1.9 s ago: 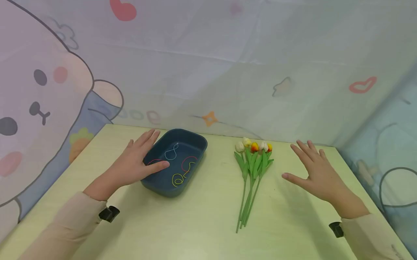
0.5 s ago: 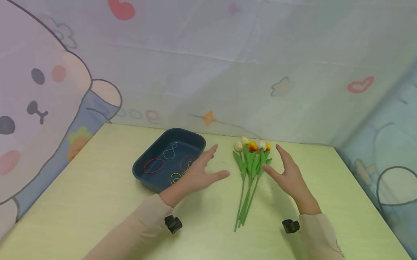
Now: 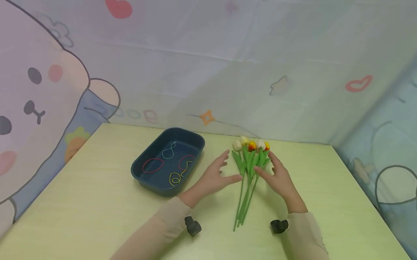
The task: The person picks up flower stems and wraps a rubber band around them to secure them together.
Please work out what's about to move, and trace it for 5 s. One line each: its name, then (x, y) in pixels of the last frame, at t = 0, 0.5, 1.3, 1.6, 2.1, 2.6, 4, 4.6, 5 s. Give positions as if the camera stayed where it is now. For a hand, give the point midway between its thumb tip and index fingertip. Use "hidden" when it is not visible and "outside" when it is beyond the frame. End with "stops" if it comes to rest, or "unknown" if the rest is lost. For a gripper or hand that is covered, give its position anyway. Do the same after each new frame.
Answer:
bunch of artificial tulips: (250, 174) (250, 174) (248, 174) (248, 175) (248, 176) (247, 178) (247, 170) (248, 164) (248, 165)
left hand: (232, 160) (237, 163) (240, 169) (242, 170) (244, 173) (246, 181) (248, 176) (245, 169) (242, 172)
right hand: (258, 157) (257, 161) (252, 169) (251, 173) (248, 176) (246, 178) (244, 173) (243, 167) (241, 172)

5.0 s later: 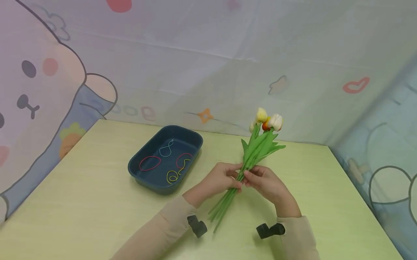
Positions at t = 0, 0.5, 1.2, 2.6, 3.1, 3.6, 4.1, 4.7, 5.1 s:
bunch of artificial tulips: (246, 164) (246, 166) (247, 167) (254, 165) stops
left hand: (240, 171) (237, 174) (236, 174) (196, 152) (175, 152) (178, 163) (178, 169) (176, 170) (175, 167)

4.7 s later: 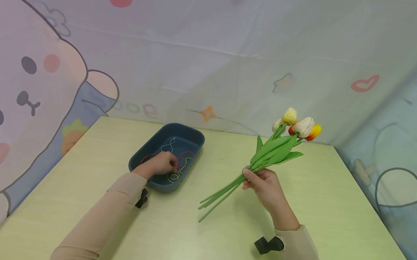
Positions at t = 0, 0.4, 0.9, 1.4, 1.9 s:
bunch of artificial tulips: (255, 167) (255, 167) (256, 165) (261, 164) (268, 161)
yellow rubber band: (174, 176) (174, 174) (172, 164) (178, 164) (183, 169)
left hand: (176, 169) (175, 165) (174, 155) (179, 152) (189, 159)
right hand: (240, 170) (240, 169) (241, 169) (245, 167) (251, 165)

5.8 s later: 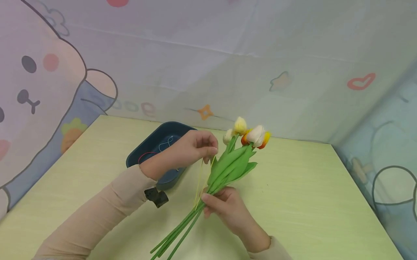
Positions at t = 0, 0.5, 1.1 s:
bunch of artificial tulips: (214, 186) (229, 181) (253, 173)
yellow rubber band: (201, 184) (205, 178) (223, 180)
left hand: (215, 152) (201, 149) (199, 166)
right hand: (200, 194) (214, 186) (240, 177)

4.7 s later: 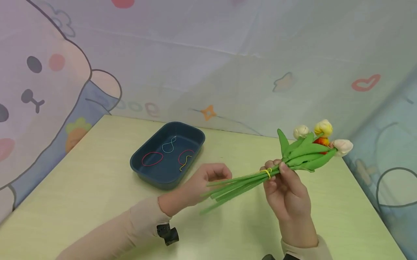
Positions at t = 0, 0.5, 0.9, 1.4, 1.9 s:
bunch of artificial tulips: (285, 165) (293, 166) (291, 164) (278, 163) (278, 172)
yellow rubber band: (262, 174) (258, 177) (252, 178) (243, 181) (249, 196)
left hand: (228, 182) (247, 204) (246, 204) (229, 178) (221, 177)
right hand: (271, 164) (270, 160) (258, 161) (250, 171) (262, 181)

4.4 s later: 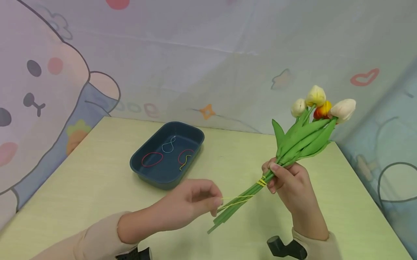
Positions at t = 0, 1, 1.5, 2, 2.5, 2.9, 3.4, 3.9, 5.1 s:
bunch of artificial tulips: (285, 160) (289, 159) (268, 164) (247, 172) (237, 172) (237, 172) (247, 168) (244, 170) (235, 178)
yellow rubber band: (251, 191) (256, 189) (242, 196) (231, 204) (227, 204) (227, 202) (242, 194) (242, 194) (236, 197)
left hand: (218, 201) (215, 197) (221, 197) (224, 199) (221, 196) (220, 195) (186, 177) (165, 169) (168, 181)
right hand: (266, 168) (271, 164) (252, 169) (235, 179) (225, 181) (228, 181) (239, 177) (239, 178) (231, 182)

